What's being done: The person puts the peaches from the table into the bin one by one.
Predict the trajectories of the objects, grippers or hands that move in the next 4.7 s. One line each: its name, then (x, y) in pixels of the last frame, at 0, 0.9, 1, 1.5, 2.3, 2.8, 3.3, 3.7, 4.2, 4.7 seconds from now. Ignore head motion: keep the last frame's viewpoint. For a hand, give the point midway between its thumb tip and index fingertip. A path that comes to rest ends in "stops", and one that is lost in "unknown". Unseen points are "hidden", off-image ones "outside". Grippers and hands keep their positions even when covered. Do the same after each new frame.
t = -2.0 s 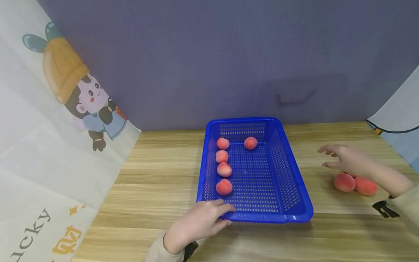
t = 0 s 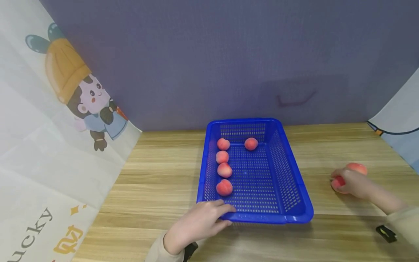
pink-red peach: (340, 183) (340, 179) (340, 178) (336, 168) (323, 153) (309, 142) (293, 134) (275, 131) (259, 133) (252, 138)
right hand: (339, 186) (336, 181) (336, 179) (334, 168) (321, 155) (307, 144) (291, 135) (274, 132) (260, 135) (253, 141)

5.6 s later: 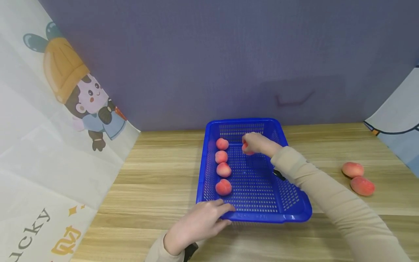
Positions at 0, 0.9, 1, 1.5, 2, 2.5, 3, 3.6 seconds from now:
pink-red peach: (248, 148) (248, 155) (248, 155) (248, 156) (248, 158) (248, 157) (250, 152) (250, 152)
right hand: (248, 149) (249, 155) (249, 155) (247, 157) (246, 158) (246, 157) (246, 153) (250, 140)

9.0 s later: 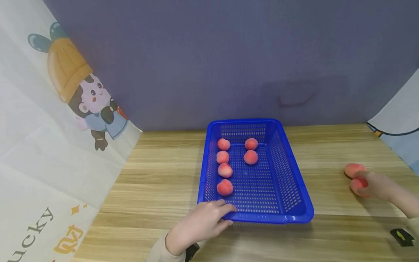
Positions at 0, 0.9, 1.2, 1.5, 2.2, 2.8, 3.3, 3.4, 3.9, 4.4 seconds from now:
pink-red peach: (360, 187) (352, 171) (348, 165) (343, 159) (329, 148) (311, 142) (292, 138) (286, 138) (267, 141) (254, 148)
right hand: (361, 185) (353, 172) (348, 166) (343, 160) (328, 148) (310, 142) (291, 139) (286, 139) (268, 143) (255, 152)

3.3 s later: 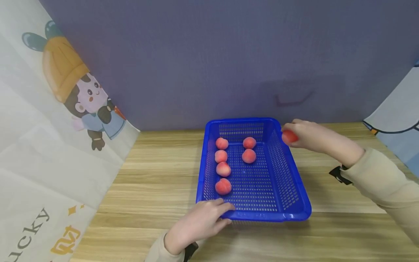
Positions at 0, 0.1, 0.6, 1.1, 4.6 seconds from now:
pink-red peach: (290, 137) (284, 137) (266, 140) (252, 147) (248, 171)
right hand: (289, 138) (284, 137) (266, 142) (253, 151) (243, 169)

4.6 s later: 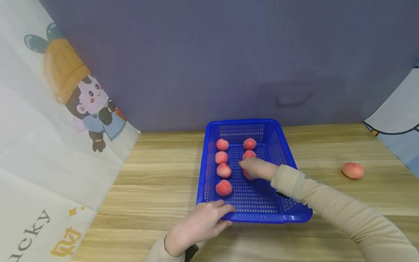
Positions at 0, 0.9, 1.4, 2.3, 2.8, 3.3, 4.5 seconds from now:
right hand: (244, 170) (239, 164) (244, 169) (251, 159) (269, 152) (290, 149) (335, 157)

